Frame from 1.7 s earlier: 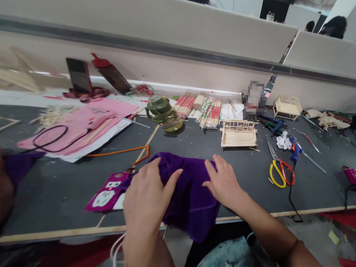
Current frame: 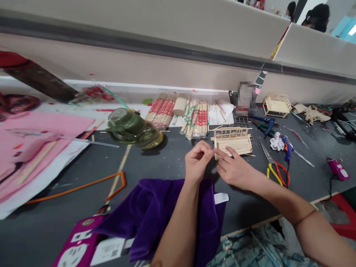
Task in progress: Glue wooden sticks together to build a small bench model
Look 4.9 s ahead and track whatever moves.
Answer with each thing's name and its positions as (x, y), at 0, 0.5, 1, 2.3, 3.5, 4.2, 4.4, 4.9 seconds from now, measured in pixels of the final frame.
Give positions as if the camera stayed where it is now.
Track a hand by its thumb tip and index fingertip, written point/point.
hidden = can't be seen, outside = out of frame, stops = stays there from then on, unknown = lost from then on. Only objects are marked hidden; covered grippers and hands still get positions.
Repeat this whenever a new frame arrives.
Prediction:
left hand: (212, 149)/(210, 158) (225, 161)/(226, 156) (195, 143)/(200, 152) (196, 121)/(197, 145) (178, 126)/(183, 144) (162, 128)/(202, 111) (167, 131)/(205, 111) (183, 127)/(198, 143)
right hand: (219, 171)/(217, 168) (220, 172)/(219, 173) (226, 176)/(217, 170) (234, 159)/(228, 157) (234, 144)/(234, 139) (230, 148)/(221, 145) (222, 150)/(215, 150) (243, 129)/(240, 133)

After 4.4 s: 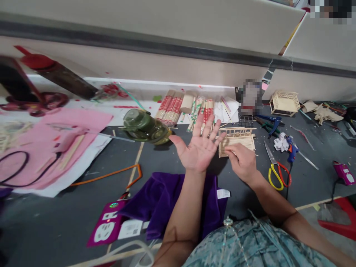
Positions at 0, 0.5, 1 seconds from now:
left hand: (172, 136)/(209, 113) (188, 129)/(202, 144) (213, 133)/(211, 127)
right hand: (224, 152)/(218, 151) (246, 132)/(243, 135) (252, 107)/(256, 100)

